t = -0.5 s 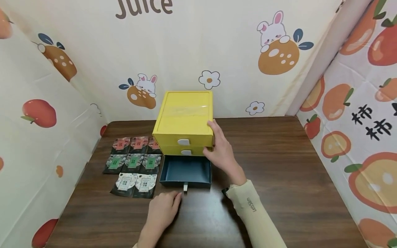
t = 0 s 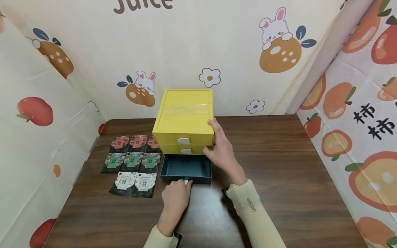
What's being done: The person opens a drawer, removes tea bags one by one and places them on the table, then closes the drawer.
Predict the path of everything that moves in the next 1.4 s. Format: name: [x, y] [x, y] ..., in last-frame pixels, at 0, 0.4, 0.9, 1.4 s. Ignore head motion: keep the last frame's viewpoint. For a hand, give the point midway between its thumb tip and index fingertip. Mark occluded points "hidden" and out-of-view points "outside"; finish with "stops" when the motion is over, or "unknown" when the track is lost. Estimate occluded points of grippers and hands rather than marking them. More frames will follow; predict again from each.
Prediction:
dark blue drawer: [186, 170] [187, 164] [189, 158] [189, 158]
left hand: [188, 190] [189, 177] [190, 168] [189, 169]

